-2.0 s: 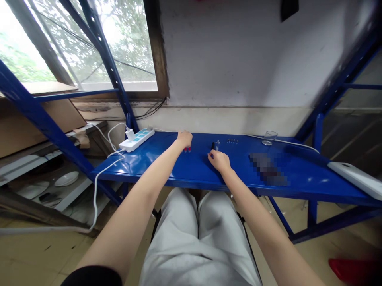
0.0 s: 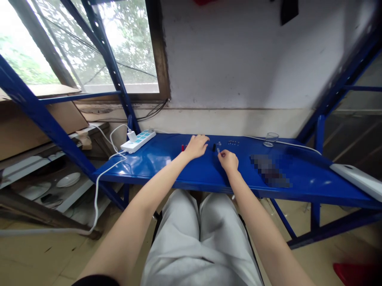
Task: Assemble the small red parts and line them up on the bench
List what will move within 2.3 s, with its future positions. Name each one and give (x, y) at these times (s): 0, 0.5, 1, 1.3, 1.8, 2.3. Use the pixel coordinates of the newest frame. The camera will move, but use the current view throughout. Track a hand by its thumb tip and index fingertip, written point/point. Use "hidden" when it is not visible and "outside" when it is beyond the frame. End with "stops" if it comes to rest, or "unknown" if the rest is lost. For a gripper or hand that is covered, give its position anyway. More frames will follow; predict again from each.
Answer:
small black cylindrical part: hidden hidden (214, 150) (211, 152) (205, 152) (205, 152)
left hand: (206, 145)/(209, 141) (212, 152)/(215, 142) (213, 150)/(214, 148) (210, 153)/(211, 152) (206, 153)/(205, 152) (206, 153)/(205, 152)

